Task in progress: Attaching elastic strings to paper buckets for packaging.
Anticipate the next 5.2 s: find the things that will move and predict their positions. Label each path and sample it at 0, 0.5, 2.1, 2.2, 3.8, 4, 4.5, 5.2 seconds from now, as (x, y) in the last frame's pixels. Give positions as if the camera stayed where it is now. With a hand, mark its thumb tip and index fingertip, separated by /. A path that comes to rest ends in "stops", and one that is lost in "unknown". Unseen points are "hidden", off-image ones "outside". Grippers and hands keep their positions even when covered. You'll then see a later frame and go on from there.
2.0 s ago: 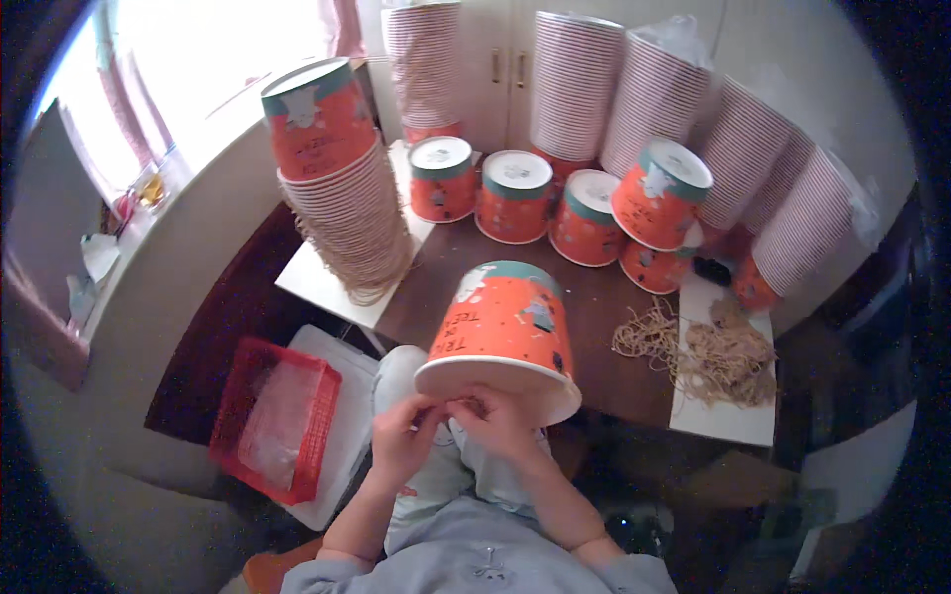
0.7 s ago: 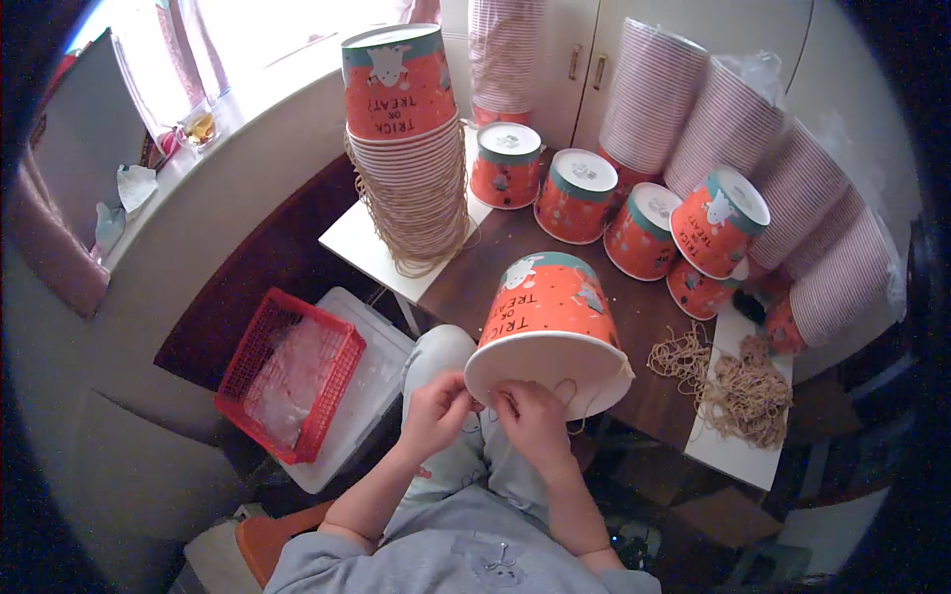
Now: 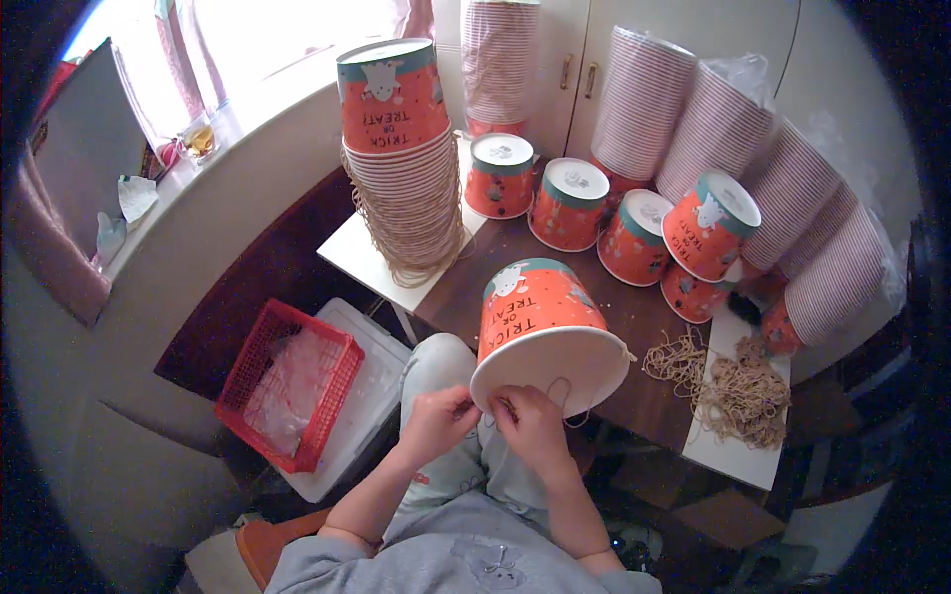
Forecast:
orange paper bucket: (547, 339) (564, 334) (597, 295) stops
tan elastic string: (562, 391) (603, 386) (590, 280) (589, 280) (590, 295) (591, 297) (576, 309) (576, 305)
left hand: (479, 409)/(480, 397) (482, 387)/(486, 384) (596, 273)/(592, 272) (595, 273)/(591, 269) (583, 284)/(579, 290) (581, 287)/(574, 289) (571, 306)/(564, 299) (579, 289)/(566, 290)
right hand: (493, 403)/(499, 393) (508, 401)/(512, 377) (593, 289)/(597, 277) (592, 290)/(595, 279) (595, 300)/(596, 300) (604, 301)/(607, 301) (575, 320)/(582, 312) (574, 313)/(580, 307)

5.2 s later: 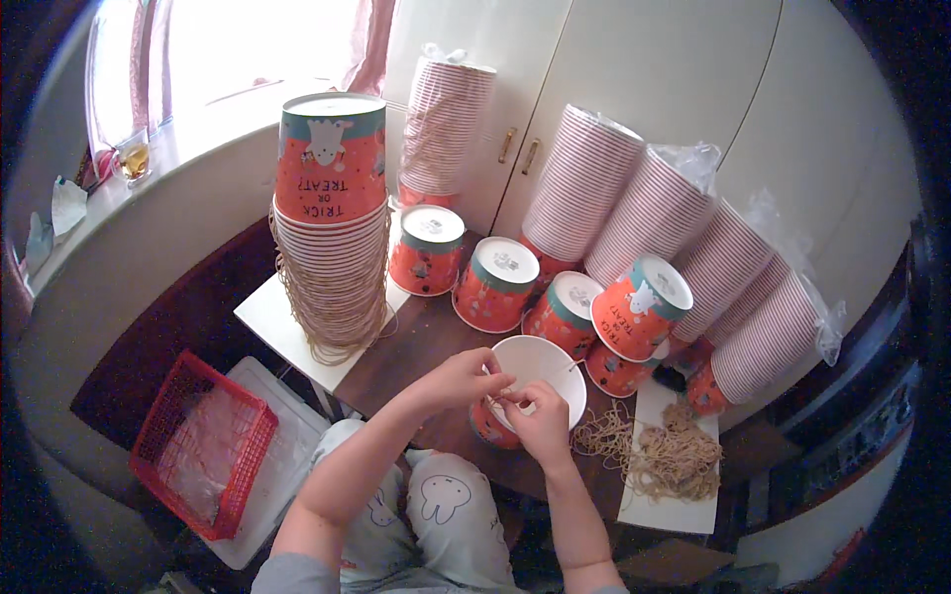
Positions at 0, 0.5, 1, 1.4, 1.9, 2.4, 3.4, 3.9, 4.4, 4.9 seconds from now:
left hand: (510, 378)/(495, 377) (482, 417)/(477, 407) (487, 394)/(494, 385) (495, 401)/(498, 394) (496, 398)/(493, 398) (501, 399)/(503, 405) (500, 406)/(508, 402) (508, 405)/(509, 405) (510, 387)/(510, 390) (513, 390)/(512, 390)
right hand: (504, 401)/(509, 395) (508, 401)/(512, 396) (505, 401)/(511, 396) (507, 399)/(512, 394) (508, 401)/(513, 395) (512, 412)/(516, 389) (521, 392)/(526, 391) (521, 395)/(527, 394) (517, 404)/(523, 400) (524, 398)/(529, 397)

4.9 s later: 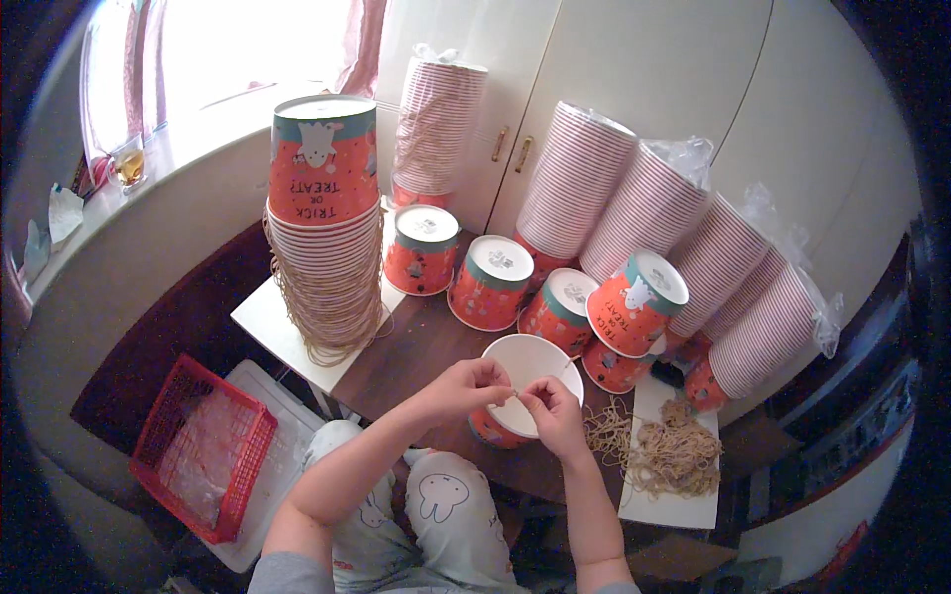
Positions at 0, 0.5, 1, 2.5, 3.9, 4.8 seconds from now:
orange paper bucket: (526, 389) (526, 389) (526, 389) (526, 389) (539, 402) (547, 401)
tan elastic string: (516, 392) (517, 396) (517, 395) (522, 387) (554, 353) (578, 354)
left hand: (508, 388)/(507, 388) (510, 395)/(509, 397) (509, 395)/(508, 399) (514, 393)/(515, 381) (502, 424)/(503, 410) (500, 411)/(500, 407)
right hand: (520, 396)/(524, 395) (516, 404)/(526, 396) (519, 400)/(523, 395) (522, 388)/(527, 383) (575, 323)/(584, 317) (602, 323)/(610, 319)

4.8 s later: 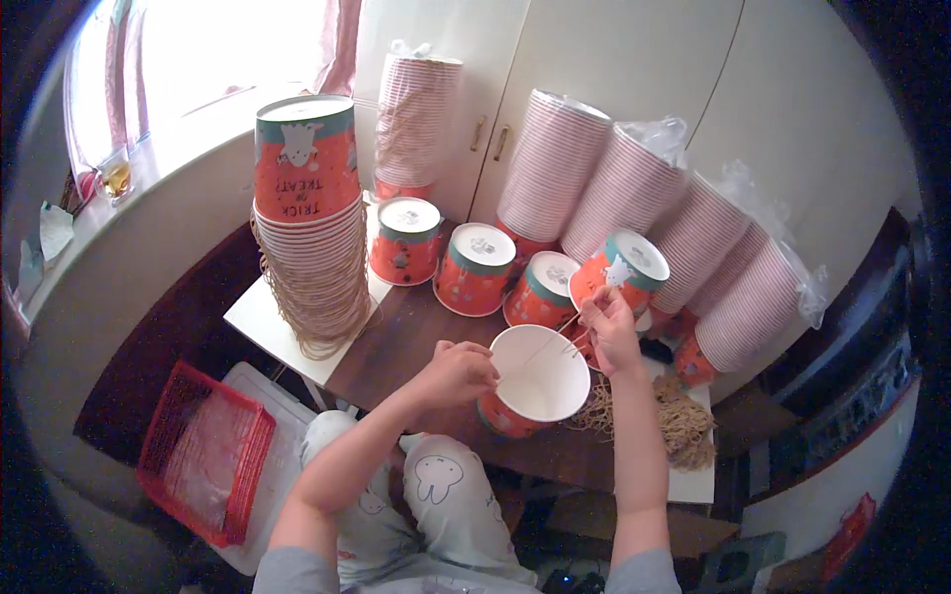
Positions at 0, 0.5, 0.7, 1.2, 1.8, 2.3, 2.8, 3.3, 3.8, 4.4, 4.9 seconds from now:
orange paper bucket: (535, 380) (537, 392) (538, 390) (541, 389) (378, 23) (312, 119) (313, 146) stops
orange paper bucket: (404, 241) (404, 241) (404, 241) (404, 241) (404, 241) (404, 241) (404, 241) (423, 242) (411, 179) (561, 380) (514, 408)
tan elastic string: (562, 333) (565, 327) (568, 328) (562, 340) (381, 220) (289, 230) hidden hidden hidden hidden hidden
left hand: (489, 393)/(489, 388) (490, 391)/(499, 378) (489, 392)/(501, 372) (502, 361)/(489, 361) (295, 110)/(292, 96) (253, 161)/(253, 151) (316, 121)/(311, 90) (419, 229)/(421, 216) (408, 196)/(406, 189) (488, 357)/(484, 361) (493, 354)/(494, 348)
right hand: (583, 301)/(591, 297) (582, 305)/(592, 303) (586, 306)/(594, 304) (575, 321)/(583, 312) (409, 272)/(413, 252) (320, 270)/(316, 256) (327, 413)/(319, 393) (412, 490)/(413, 480) (415, 484)/(415, 474) (615, 409)/(606, 380) (551, 425)/(556, 404)

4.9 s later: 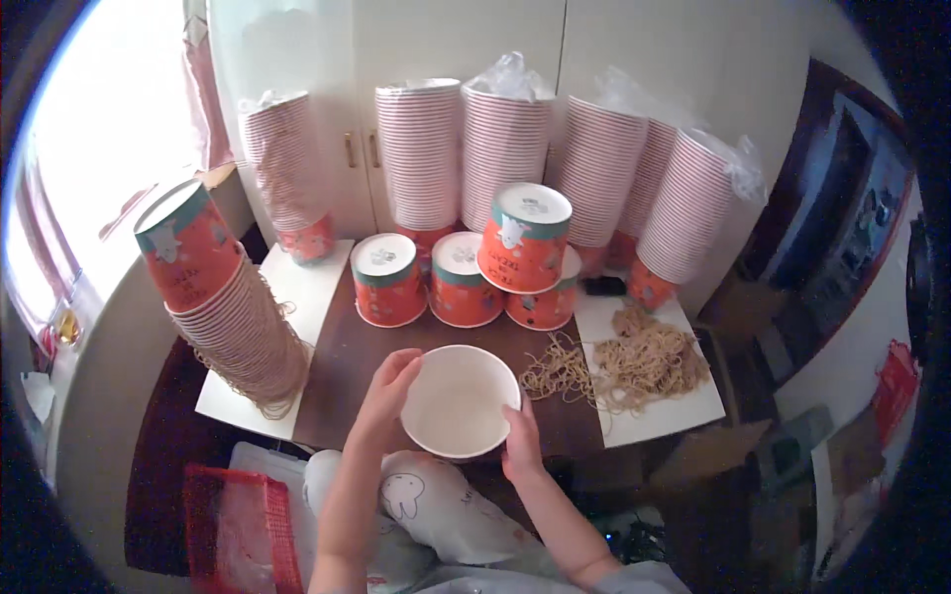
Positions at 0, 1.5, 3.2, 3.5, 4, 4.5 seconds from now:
orange paper bucket: (461, 402) (404, 404) stops
left hand: (416, 359)/(420, 352) (420, 366)/(427, 394) (402, 397)/(410, 388) (404, 401)/(410, 392) stops
right hand: (505, 407)/(507, 383) (433, 384)/(432, 376) (429, 398)/(429, 392) (426, 395)/(424, 392) stops

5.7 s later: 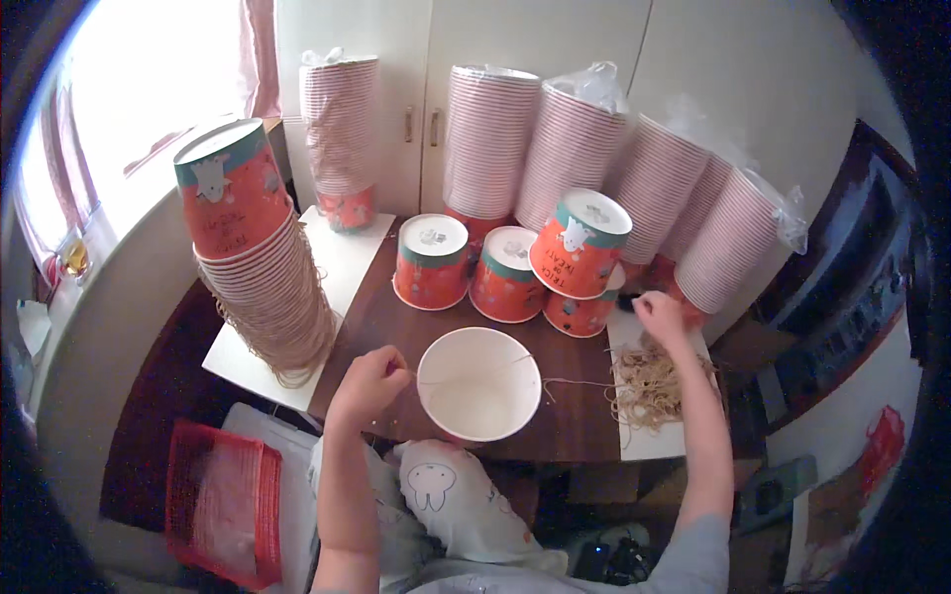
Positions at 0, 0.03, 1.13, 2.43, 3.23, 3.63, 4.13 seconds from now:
tan elastic string: (517, 359) (515, 359) (446, 371) (430, 382) (425, 393) stops
left hand: (404, 374)/(401, 370) (405, 371)/(401, 368) (444, 368)/(444, 361) (431, 356)/(434, 358) (429, 353)/(421, 357) (420, 377)/(418, 369) (422, 371)/(423, 362)
right hand: (633, 301)/(639, 306) (624, 303)/(629, 306) (462, 345)/(440, 329) (462, 367)/(459, 351) (438, 374)/(439, 364) stops

